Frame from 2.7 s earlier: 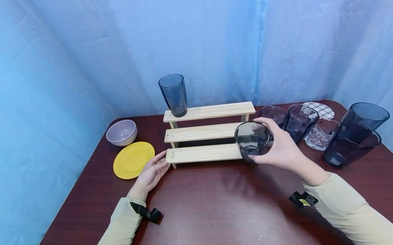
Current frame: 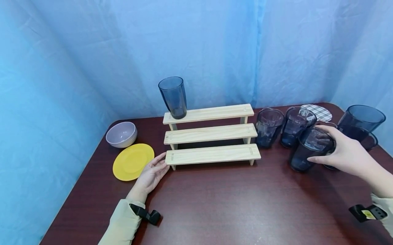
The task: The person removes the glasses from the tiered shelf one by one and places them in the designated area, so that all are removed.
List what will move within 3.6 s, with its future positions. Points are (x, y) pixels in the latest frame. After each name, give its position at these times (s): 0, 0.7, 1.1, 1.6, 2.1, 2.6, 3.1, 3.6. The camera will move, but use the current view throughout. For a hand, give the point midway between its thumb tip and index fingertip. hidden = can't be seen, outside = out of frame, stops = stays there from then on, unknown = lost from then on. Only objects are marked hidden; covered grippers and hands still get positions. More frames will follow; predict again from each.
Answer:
right hand: (313, 142) (320, 142) (321, 139) (301, 138) (265, 138) (239, 115) (207, 102) (190, 96)

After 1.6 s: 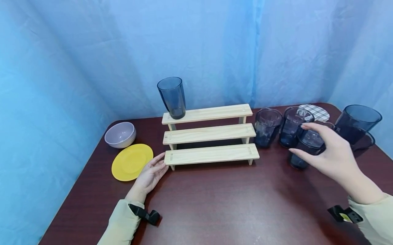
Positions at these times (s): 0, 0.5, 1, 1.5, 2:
right hand: (299, 138) (263, 137) (238, 114) (206, 102) (189, 96)

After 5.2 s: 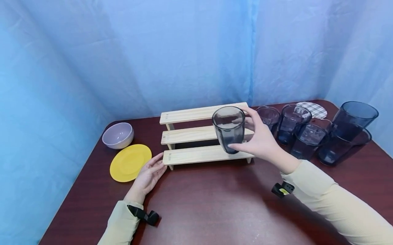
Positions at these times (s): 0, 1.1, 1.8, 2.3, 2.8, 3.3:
dark blue glass tumbler: (230, 129) (272, 153) (277, 154) (278, 154) (275, 148) (274, 144)
right hand: (238, 125) (278, 149) (283, 150) (286, 150) (286, 145) (286, 142)

